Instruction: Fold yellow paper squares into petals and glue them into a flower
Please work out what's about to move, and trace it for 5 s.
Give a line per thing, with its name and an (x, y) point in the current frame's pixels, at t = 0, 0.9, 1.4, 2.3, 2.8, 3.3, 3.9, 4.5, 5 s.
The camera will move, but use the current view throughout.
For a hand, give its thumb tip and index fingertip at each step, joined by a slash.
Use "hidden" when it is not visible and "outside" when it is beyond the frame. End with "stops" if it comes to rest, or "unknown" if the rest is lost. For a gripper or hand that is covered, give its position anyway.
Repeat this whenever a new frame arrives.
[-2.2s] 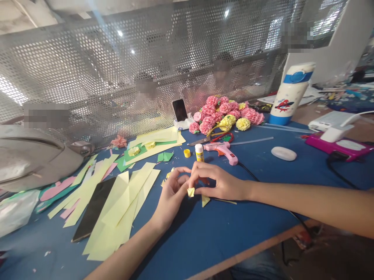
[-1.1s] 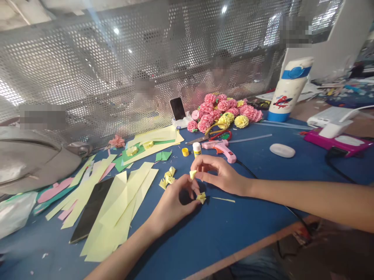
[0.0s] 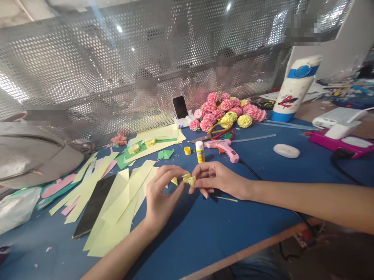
folded yellow paper petal: (186, 178) (187, 178) (187, 178) (190, 179) (191, 175) (191, 176) (193, 183) (192, 180) (189, 181)
left hand: (182, 178)/(187, 177) (183, 177)/(187, 176) (182, 177)/(187, 176) (187, 177)/(190, 179) (189, 179)/(194, 175) (192, 180)/(196, 177) (193, 186)/(192, 189) (202, 184)/(198, 183) (200, 181)/(202, 192)
right hand: (192, 184)/(194, 183) (191, 183)/(194, 184) (191, 183)/(193, 183) (189, 186)/(196, 184) (190, 180)/(200, 180) (190, 181)/(200, 178) (197, 185)/(196, 183) (194, 176)/(199, 180) (194, 180)/(194, 180)

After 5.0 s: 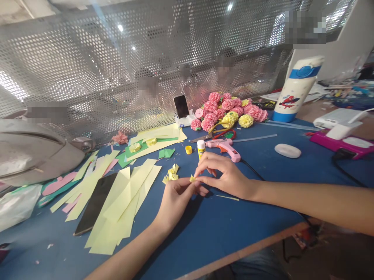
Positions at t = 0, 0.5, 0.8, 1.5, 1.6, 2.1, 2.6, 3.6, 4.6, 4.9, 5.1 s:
folded yellow paper petal: (192, 179) (195, 177) (196, 176) (192, 177) (192, 178) (194, 178) (195, 179) (194, 178) (196, 186) (196, 188) (196, 189)
folded yellow paper petal: (192, 179) (195, 177) (195, 176) (192, 177) (192, 178) (194, 178) (194, 179) (194, 178) (196, 186) (196, 188) (196, 189)
left hand: (202, 180)/(204, 190) (203, 181)/(212, 189) (201, 180)/(211, 190) (201, 179)/(207, 188) (201, 180)/(206, 188) (199, 182)/(207, 192) (201, 181)/(202, 194) (197, 182)/(195, 185) (200, 188)/(199, 185) stops
right hand: (197, 179)/(196, 178) (195, 172)/(199, 174) (195, 172)/(199, 173) (198, 180)/(198, 179) (198, 180)/(199, 179) (196, 181)/(199, 177) (195, 180)/(201, 179) (195, 179)/(198, 178) (196, 182)/(197, 182) (198, 184)/(197, 187) (198, 185)/(196, 188)

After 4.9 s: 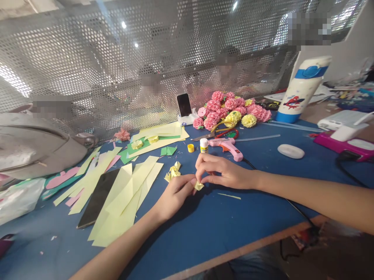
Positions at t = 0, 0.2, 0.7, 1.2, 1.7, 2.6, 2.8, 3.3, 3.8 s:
folded yellow paper petal: (199, 186) (199, 187) (200, 189) (200, 190) (196, 176) (193, 169) (194, 168) (191, 167) (192, 170)
folded yellow paper petal: (198, 186) (198, 187) (199, 189) (200, 190) (195, 176) (192, 169) (194, 168) (190, 167) (191, 170)
yellow glue stick: (204, 148) (204, 148) (204, 148) (204, 148) (204, 148) (203, 163) (204, 159) (212, 159) (211, 164)
left hand: (203, 187)/(202, 183) (203, 186)/(202, 182) (203, 187)/(203, 184) (203, 188)/(202, 184) (203, 182)/(202, 181) (197, 172)/(198, 175) (199, 174)/(200, 176) (195, 172)/(198, 174) (198, 173)/(200, 176)
right hand: (201, 182)/(200, 184) (201, 183)/(199, 185) (201, 185)/(200, 187) (200, 186)/(202, 184) (202, 162)/(205, 157) (206, 171)/(198, 165) (206, 167)/(199, 163) (207, 165)/(202, 154) (206, 171)/(202, 166)

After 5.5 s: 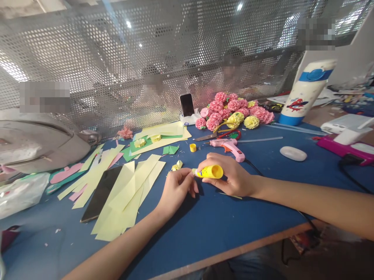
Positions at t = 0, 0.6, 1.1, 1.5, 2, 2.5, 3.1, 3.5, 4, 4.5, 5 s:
folded yellow paper petal: (194, 172) (194, 172) (195, 172) (191, 165) (192, 169) (173, 155) (185, 163) (186, 164) (185, 162) (191, 172) (189, 168)
folded yellow paper petal: (193, 172) (193, 172) (194, 172) (190, 165) (191, 169) (172, 155) (184, 163) (186, 164) (184, 162) (190, 172) (189, 168)
yellow glue stick: (209, 173) (210, 173) (210, 174) (217, 142) (207, 152) (209, 153) (212, 149) stops
folded yellow paper petal: hidden hidden hidden hidden hidden (180, 174) (186, 178) (194, 189) (194, 187) (199, 164) (198, 164)
left hand: (201, 176)/(201, 173) (201, 176)/(201, 173) (201, 176)/(202, 173) (195, 166)/(198, 169) (199, 168)/(202, 170) (177, 157)/(175, 154) (187, 167)/(185, 164) (191, 167)/(190, 167) (190, 166)/(190, 165) (199, 173)/(204, 175) (197, 169)/(201, 173)
right hand: (203, 181)/(202, 177) (204, 180)/(201, 175) (205, 182)/(201, 177) (215, 142)/(216, 141) (203, 157)/(203, 148) (204, 155)/(206, 148) (203, 175)/(199, 175) (198, 195)/(194, 182) (198, 185)/(196, 189) (199, 164)/(200, 173) (196, 171)/(199, 180)

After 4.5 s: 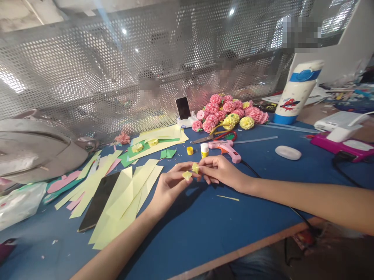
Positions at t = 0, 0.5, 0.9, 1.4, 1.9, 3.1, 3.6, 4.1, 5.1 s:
folded yellow paper petal: (187, 176) (185, 172) (187, 174) (190, 175) (193, 178) (193, 181) (184, 170) (185, 172) (187, 173)
folded yellow paper petal: (186, 176) (185, 172) (187, 174) (189, 175) (192, 178) (193, 181) (183, 170) (185, 172) (187, 173)
right hand: (194, 167)/(197, 176) (192, 174)/(195, 184) (194, 172)/(196, 183) (198, 168)/(198, 167) (202, 167)/(206, 172) (198, 170)/(202, 170) (197, 171)/(201, 171) (197, 175)/(197, 170) (196, 175)/(199, 173)

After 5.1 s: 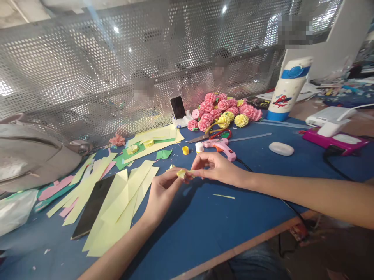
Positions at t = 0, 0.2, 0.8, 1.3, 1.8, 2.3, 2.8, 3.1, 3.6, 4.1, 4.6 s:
folded yellow paper petal: (191, 173) (190, 172) (191, 177) (193, 176) (194, 176) (192, 172) (196, 180) (192, 176) (192, 174) (194, 171) (189, 179)
left hand: (189, 174)/(192, 180) (185, 171)/(188, 176) (185, 173)/(187, 175) (186, 173)/(189, 173) (187, 173)/(190, 174) (190, 176)/(194, 176) (193, 177)/(197, 179) (186, 173)/(188, 176) (183, 172)/(187, 172) (186, 174)/(187, 171) (184, 174)/(184, 176)

